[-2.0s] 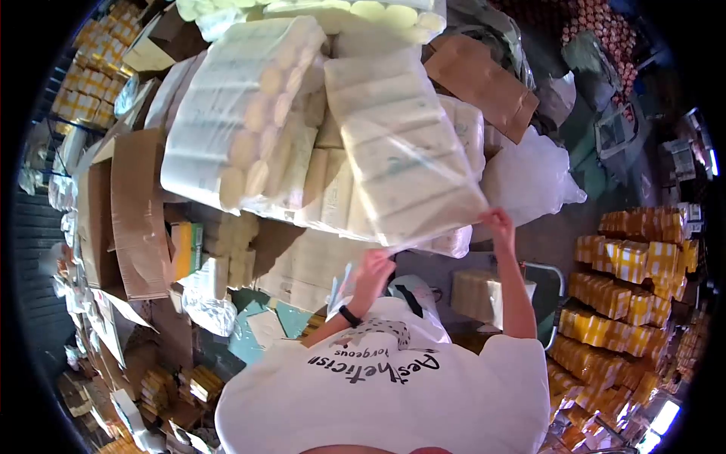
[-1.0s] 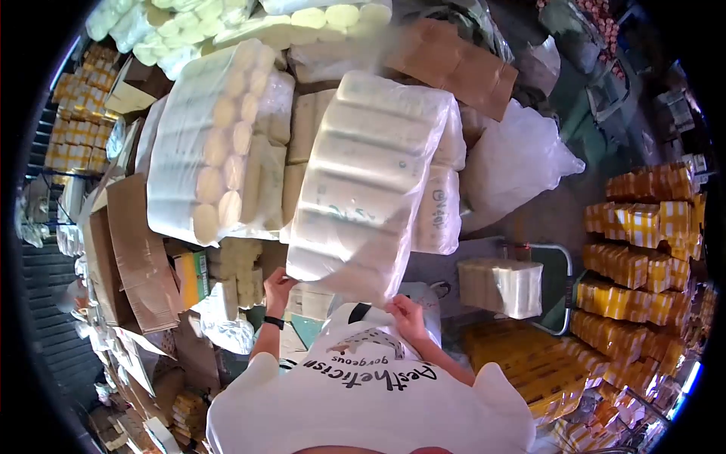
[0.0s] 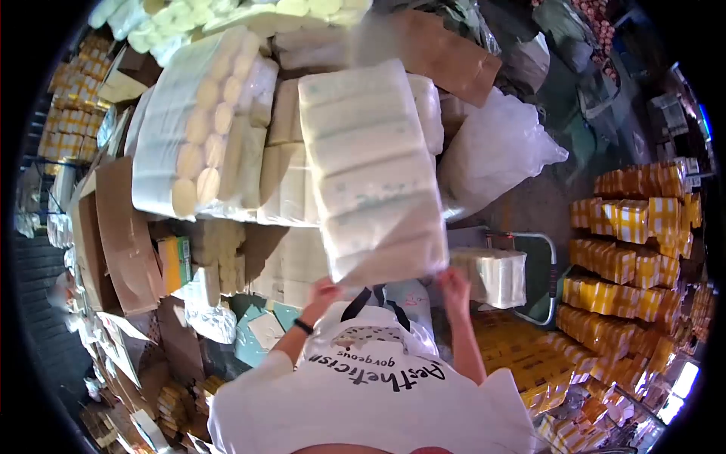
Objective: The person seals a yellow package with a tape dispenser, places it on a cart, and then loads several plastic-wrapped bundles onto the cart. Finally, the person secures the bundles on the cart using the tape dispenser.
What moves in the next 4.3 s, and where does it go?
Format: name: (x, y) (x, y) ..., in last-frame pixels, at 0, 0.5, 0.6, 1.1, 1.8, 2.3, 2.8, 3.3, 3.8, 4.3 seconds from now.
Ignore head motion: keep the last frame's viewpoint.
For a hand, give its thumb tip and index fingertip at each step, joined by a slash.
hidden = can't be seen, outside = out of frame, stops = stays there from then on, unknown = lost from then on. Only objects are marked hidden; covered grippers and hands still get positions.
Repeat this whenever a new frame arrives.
plastic-wrapped bundle of cream rolls: (372, 176) (361, 185) (360, 184) (363, 180) (366, 197) (363, 193) (345, 189) (359, 192) stops
left hand: (340, 292)/(340, 285) (272, 263)/(272, 259) (266, 261)/(274, 254) (259, 250)/(277, 236) (260, 242)/(274, 233) (258, 246)/(271, 237) (257, 241)/(270, 233) (296, 263)/(314, 255) (308, 271)/(325, 265) (311, 256)/(327, 252)
right hand: (443, 277)/(441, 280) (451, 169)/(448, 165) (467, 113)/(468, 109) (447, 117)/(449, 120) (472, 160)/(477, 145) (471, 141)/(473, 141) (462, 239)/(462, 239) (477, 187)/(478, 186) (400, 94)/(411, 97) unknown

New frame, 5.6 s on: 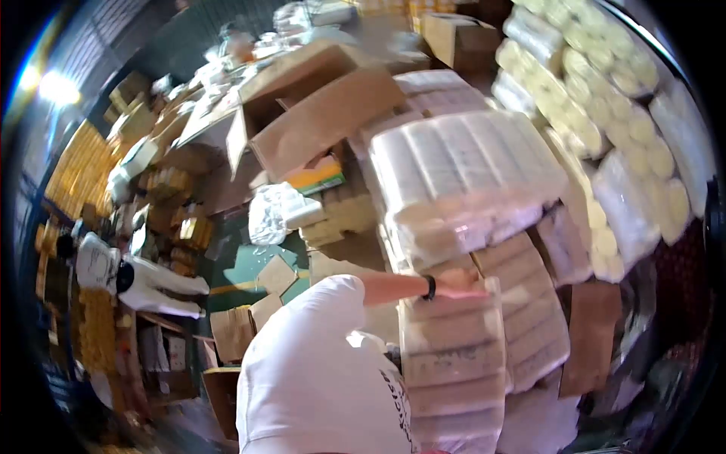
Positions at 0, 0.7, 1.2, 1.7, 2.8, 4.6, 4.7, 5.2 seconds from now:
plastic-wrapped bundle of cream rolls: (454, 365) (430, 362) (431, 360) (434, 362) (451, 360) (435, 379) (429, 383) (394, 402)
left hand: (488, 294)/(471, 282) (496, 292)/(486, 292) (500, 278)/(494, 285) (503, 268)/(494, 277) (508, 276)/(501, 287) (474, 299)/(465, 314) (471, 310)/(460, 327) (417, 382)/(403, 363)
right hand: (498, 406)/(498, 403) outside/(418, 442) outside/(432, 445) (416, 429)/(427, 417) (399, 336)/(402, 330) (348, 327)/(344, 328) (342, 347)/(336, 343) (308, 382)/(307, 381)

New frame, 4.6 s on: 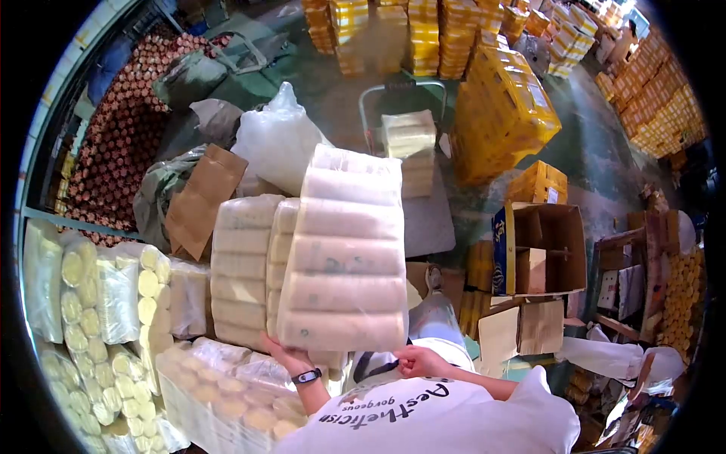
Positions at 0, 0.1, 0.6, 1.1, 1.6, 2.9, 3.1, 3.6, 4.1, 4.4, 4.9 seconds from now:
plastic-wrapped bundle of cream rolls: (345, 252) (352, 252) (402, 241) (423, 241) (419, 228) (421, 165) stops
left hand: (264, 337)/(278, 328) (267, 335)/(285, 320) (339, 291)/(349, 314) (407, 242)/(406, 239) (400, 232)/(399, 227) (383, 236)/(380, 239) (382, 229)/(379, 231) (391, 248)/(386, 248) (388, 233)/(383, 233) (383, 228)/(377, 229) (370, 228)/(361, 221)
right hand: (396, 363)/(401, 362) (409, 345)/(415, 350) (463, 310)/(463, 312) (462, 226)/(457, 228) (456, 230)/(455, 232) (471, 258)/(467, 261) (486, 258)/(482, 259) (505, 294)/(503, 296) (500, 293)/(497, 296) (501, 293)/(498, 295) (501, 276)/(500, 281)

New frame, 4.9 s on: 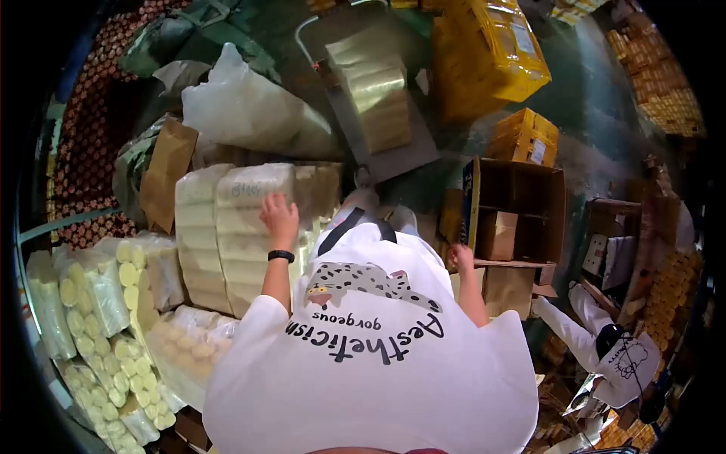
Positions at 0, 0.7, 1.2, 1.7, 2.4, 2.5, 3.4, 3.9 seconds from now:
gray platform cart with metal handle: (378, 113) (378, 113) (378, 113) (378, 113) (378, 113) (378, 113) (335, 14) (338, 14)
right hand: (454, 245)/(452, 251) (443, 218)/(439, 217) (432, 208)/(433, 209) (421, 113)/(424, 117) (414, 73)/(415, 77) (415, 63)/(415, 67) (347, 8)/(345, 12) (355, 6)/(355, 9)

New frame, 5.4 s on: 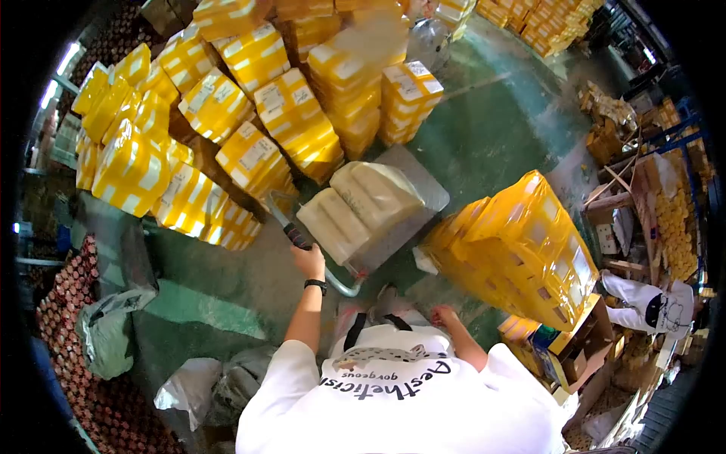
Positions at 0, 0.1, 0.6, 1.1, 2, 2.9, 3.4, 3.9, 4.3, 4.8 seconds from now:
gray platform cart with metal handle: (369, 216) (375, 210) (400, 174) (423, 135) (477, 94) (494, 65) (502, 58) (506, 59) (503, 59) (499, 62)
left hand: (313, 244)/(299, 245) (321, 238)/(306, 238) (374, 205)/(342, 199) (419, 165)/(394, 170) (490, 117)/(491, 128) (510, 66)/(514, 75) (494, 52)/(494, 54) (489, 57)/(492, 58) (488, 55)/(490, 58) (473, 47)/(466, 48)
right hand: (432, 308)/(432, 311) (430, 299)/(429, 302) (391, 230)/(396, 216) (416, 173)/(421, 169) (494, 127)/(498, 127) (524, 87)/(524, 89) (527, 78)/(526, 79) (529, 77)/(528, 80) (529, 84)/(531, 87) (502, 73)/(503, 74)

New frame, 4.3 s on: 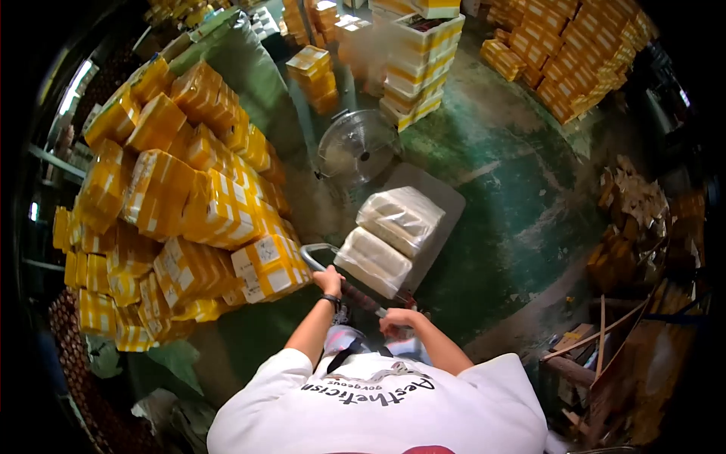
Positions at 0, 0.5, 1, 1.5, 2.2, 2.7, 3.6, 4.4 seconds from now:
gray platform cart with metal handle: (391, 239) (376, 242) (420, 271) (489, 320) (532, 344) (552, 332) (523, 365) (517, 321)
left hand: (330, 265)/(333, 270) (322, 237)/(316, 235) (398, 209)/(384, 192) (463, 266)/(459, 255) (530, 329)/(531, 315) (538, 347)/(540, 333) (541, 339)/(540, 334) (485, 318)/(485, 318)
right hand: (382, 330)/(387, 333) (331, 313)/(333, 314) (348, 263)/(351, 267) (419, 283)/(419, 286) (489, 327)/(483, 328) (535, 320)/(532, 323) (503, 337)/(502, 342) (452, 365)/(463, 360)

